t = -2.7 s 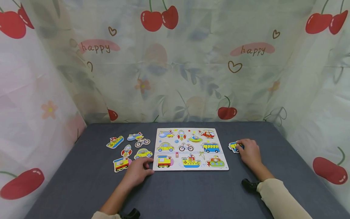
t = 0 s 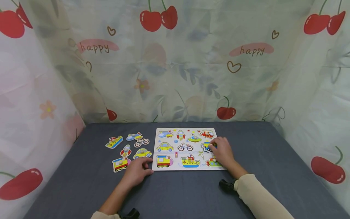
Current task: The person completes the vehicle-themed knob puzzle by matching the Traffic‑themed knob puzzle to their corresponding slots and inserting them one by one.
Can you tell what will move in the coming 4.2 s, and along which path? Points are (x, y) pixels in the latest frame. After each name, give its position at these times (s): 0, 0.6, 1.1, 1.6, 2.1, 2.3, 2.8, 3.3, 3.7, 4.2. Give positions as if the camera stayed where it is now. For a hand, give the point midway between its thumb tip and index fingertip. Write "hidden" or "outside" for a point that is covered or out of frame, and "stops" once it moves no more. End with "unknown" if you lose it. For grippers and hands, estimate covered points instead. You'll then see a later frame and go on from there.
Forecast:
left hand: (154, 164) (155, 164) (154, 164) (155, 164) (154, 164) (154, 164) (152, 158) (148, 152) (145, 150) (144, 148)
right hand: (208, 143) (207, 145) (210, 144) (215, 145) stops

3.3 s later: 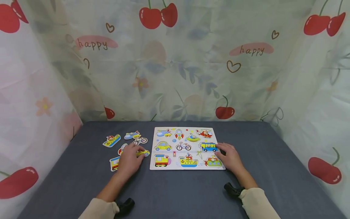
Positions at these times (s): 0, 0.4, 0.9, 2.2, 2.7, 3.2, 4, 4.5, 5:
yellow car puzzle piece: (142, 153) (142, 152) (143, 150) (157, 145) (160, 144) (164, 146) stops
left hand: (146, 151) (143, 149) (141, 147) (157, 142) (159, 140) (162, 142) (164, 144) (161, 143) (150, 137)

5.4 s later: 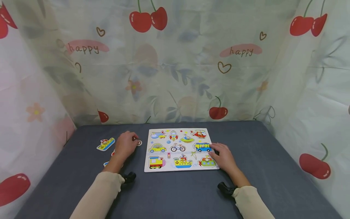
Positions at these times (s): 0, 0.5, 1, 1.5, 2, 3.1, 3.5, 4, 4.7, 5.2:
bicycle puzzle piece: (137, 142) (136, 142) (136, 142) (137, 141) (142, 140) (159, 140) (166, 142) (175, 145) (178, 146) (178, 147)
left hand: (140, 139) (137, 141) (135, 142) (136, 141) (143, 139) (161, 137) (167, 139) (175, 142) (179, 143) (179, 144)

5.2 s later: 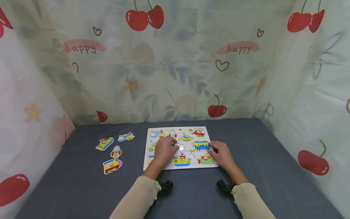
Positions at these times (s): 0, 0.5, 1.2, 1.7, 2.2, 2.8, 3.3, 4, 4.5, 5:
left hand: (178, 143) (177, 144) (171, 145) (160, 141) (151, 139) (141, 136) (136, 135) (131, 136) stops

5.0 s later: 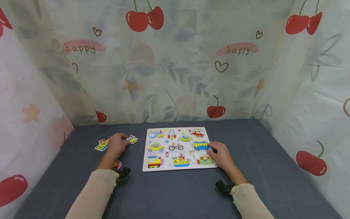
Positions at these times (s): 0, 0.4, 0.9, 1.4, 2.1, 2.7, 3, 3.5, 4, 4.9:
blue airplane puzzle piece: (130, 139) (131, 139) (136, 138) (141, 134) (151, 133) (156, 132) stops
left hand: (131, 139) (132, 139) (136, 137) (141, 134) (150, 133) (155, 132) (157, 132) stops

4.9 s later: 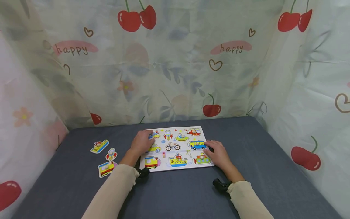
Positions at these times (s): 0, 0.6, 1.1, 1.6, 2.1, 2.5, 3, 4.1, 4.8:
left hand: (155, 134) (150, 138) (142, 136) (125, 136) (116, 139) (106, 142) (103, 144) stops

